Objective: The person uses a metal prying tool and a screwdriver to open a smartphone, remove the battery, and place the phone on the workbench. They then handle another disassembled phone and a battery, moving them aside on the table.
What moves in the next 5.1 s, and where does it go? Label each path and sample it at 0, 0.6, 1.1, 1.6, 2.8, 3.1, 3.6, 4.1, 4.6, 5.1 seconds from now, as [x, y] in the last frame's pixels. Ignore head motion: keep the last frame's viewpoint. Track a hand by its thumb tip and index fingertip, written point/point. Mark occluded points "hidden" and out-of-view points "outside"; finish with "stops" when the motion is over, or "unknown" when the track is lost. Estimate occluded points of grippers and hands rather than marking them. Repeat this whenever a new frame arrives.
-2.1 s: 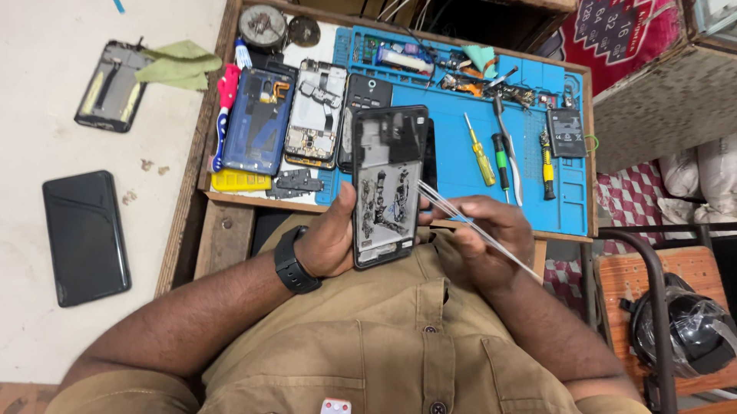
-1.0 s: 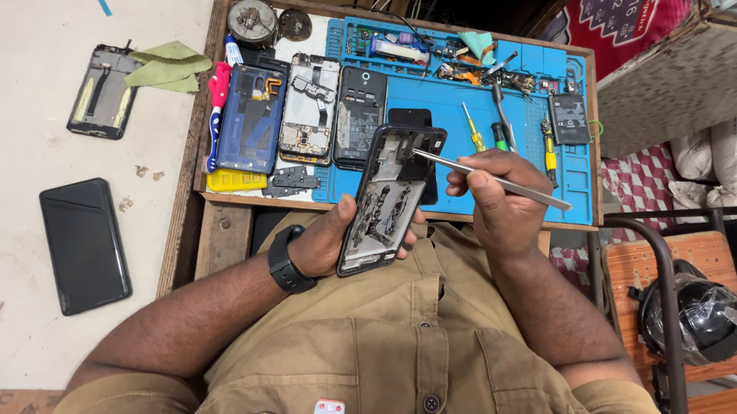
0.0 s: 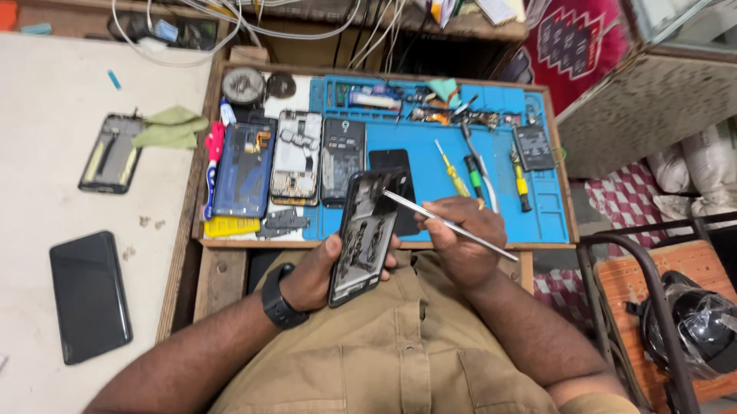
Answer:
metal tweezers: [450, 225] [448, 238] [450, 242] [454, 243] [456, 246] stops
left hand: [330, 238]/[388, 230] [330, 240]/[386, 231] [328, 237]/[388, 230] [331, 242]/[388, 227] [338, 253]/[390, 230] stops
right hand: [427, 216]/[428, 206] [425, 226]/[428, 217] [427, 231]/[428, 215] [428, 232]/[433, 220] [420, 229]/[421, 213] stops

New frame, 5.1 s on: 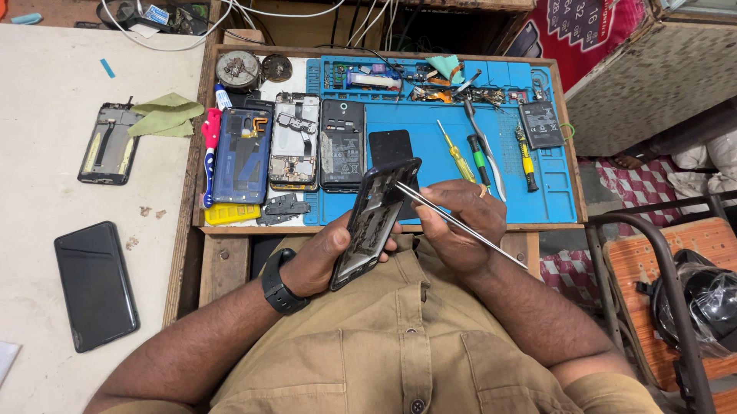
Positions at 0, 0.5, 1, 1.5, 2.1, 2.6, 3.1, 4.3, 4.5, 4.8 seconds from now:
opened phone frame with adhesive residue: [374, 223] [375, 223] [368, 218] [360, 216] [364, 228] stops
metal tweezers: [462, 225] [464, 226] [479, 216] [465, 214] [500, 213] [498, 211] [501, 215] [496, 220] [488, 221] [485, 224]
left hand: [337, 232]/[390, 211] [336, 233]/[390, 211] [328, 216]/[389, 211] [323, 207]/[385, 206] [329, 211]/[393, 209] [332, 214]/[396, 218] stops
right hand: [422, 206]/[426, 191] [424, 203]/[426, 192] [443, 193]/[448, 178] [432, 200]/[436, 189] [454, 212]/[458, 196] [454, 215]/[454, 200] [456, 214]/[457, 202] [451, 216]/[453, 207] [446, 220]/[448, 209] [443, 220]/[444, 210]

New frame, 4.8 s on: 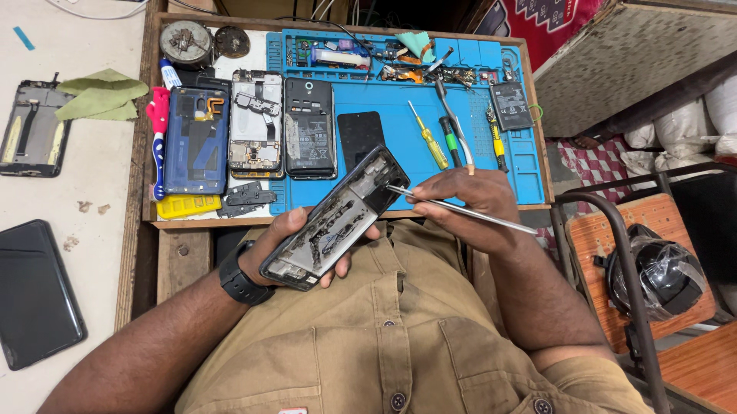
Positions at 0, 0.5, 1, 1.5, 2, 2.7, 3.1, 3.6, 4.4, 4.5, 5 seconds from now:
opened phone frame with adhesive residue: [335, 217] [334, 217] [330, 215] [331, 213] [313, 187] [307, 191] [312, 194] [310, 198] stops
metal tweezers: [462, 209] [455, 212] [438, 204] [426, 216] [420, 182] [388, 161] stops
translucent yellow screwdriver: [428, 136] [428, 136] [428, 136] [428, 136] [428, 136] [424, 130] [423, 135] [420, 214] [368, 218] [371, 217] [377, 218]
left hand: [297, 206]/[367, 205] [296, 204]/[366, 206] [294, 204]/[365, 203] [291, 202]/[361, 200] [277, 179]/[335, 170] [268, 188]/[334, 172] [285, 205]/[343, 179] [264, 192]/[341, 184] [271, 195]/[343, 188] [274, 196]/[346, 191] [280, 195]/[349, 195]
right hand: [419, 206]/[420, 195] [413, 211]/[415, 199] [395, 197]/[396, 180] [390, 203]/[391, 192] [409, 160]/[403, 149] [425, 156]/[431, 133] [440, 154]/[429, 130] [429, 242]/[427, 196] [364, 239]/[362, 214] [369, 233]/[368, 211] [379, 226]/[376, 209]

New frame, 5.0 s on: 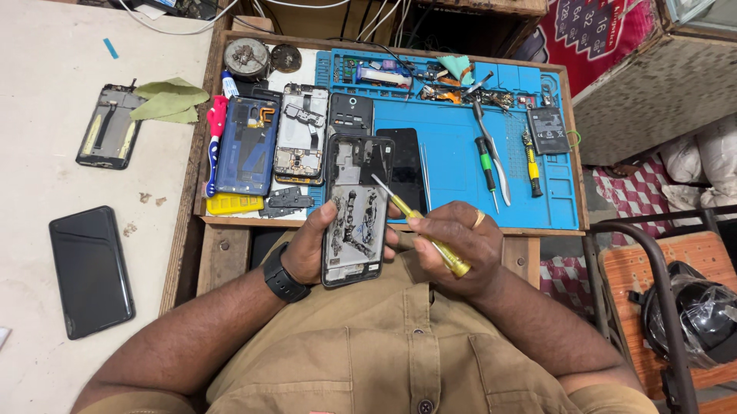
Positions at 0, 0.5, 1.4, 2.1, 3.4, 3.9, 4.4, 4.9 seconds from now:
opened phone frame with adhesive residue: [356, 210] [358, 214] [359, 216] [364, 223] [363, 222] [365, 224] [367, 226] [362, 217]
translucent yellow screwdriver: [421, 227] [419, 217] [422, 225] [434, 217] [436, 223] [432, 217] [430, 221] [432, 223]
left hand: [326, 201]/[388, 206] [330, 207]/[390, 208] [332, 210]/[389, 211] [338, 218]/[394, 218] [337, 217]/[395, 217] [340, 219]/[395, 218] [355, 248]/[396, 221] [316, 220]/[388, 210]

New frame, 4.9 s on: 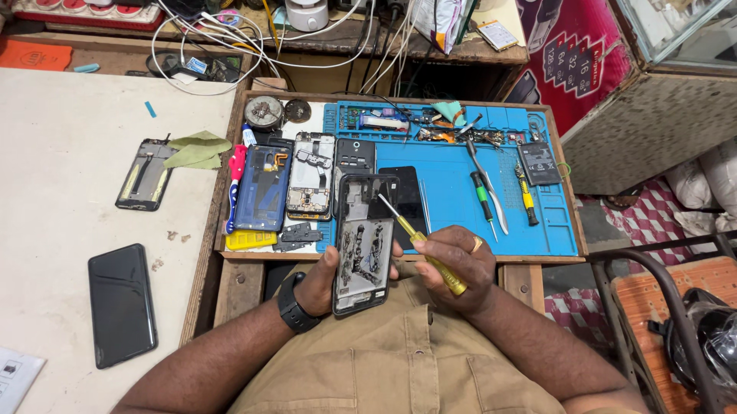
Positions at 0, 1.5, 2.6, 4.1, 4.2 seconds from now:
opened phone frame with adhesive residue: [365, 245] [363, 247] [364, 247] [351, 233] [348, 229]
translucent yellow screwdriver: [423, 244] [431, 248] [425, 240] [458, 195] [455, 198]
left hand: [323, 247]/[390, 239] [330, 252]/[389, 240] [331, 253]/[391, 244] [321, 235]/[378, 223] [322, 225]/[374, 216]
right hand: [416, 262]/[419, 244] [429, 256]/[430, 239] [422, 253]/[425, 238] [446, 204]/[454, 188] [441, 206]/[449, 189]

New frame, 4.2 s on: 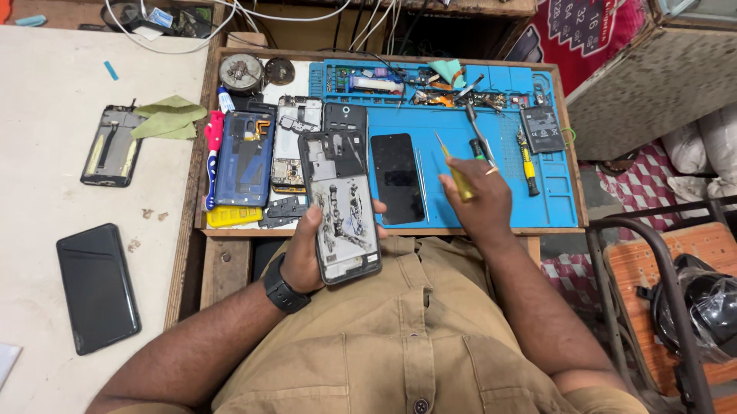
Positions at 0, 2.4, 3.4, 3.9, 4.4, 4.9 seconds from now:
opened phone frame with adhesive residue: [341, 207] [396, 192] [342, 181] [345, 184] [358, 201] [358, 208]
right hand: [440, 179]/[449, 160] [415, 233]/[407, 213] [424, 198]/[434, 176] [439, 187]/[444, 168] [425, 201]/[428, 186] [432, 201]/[437, 178]

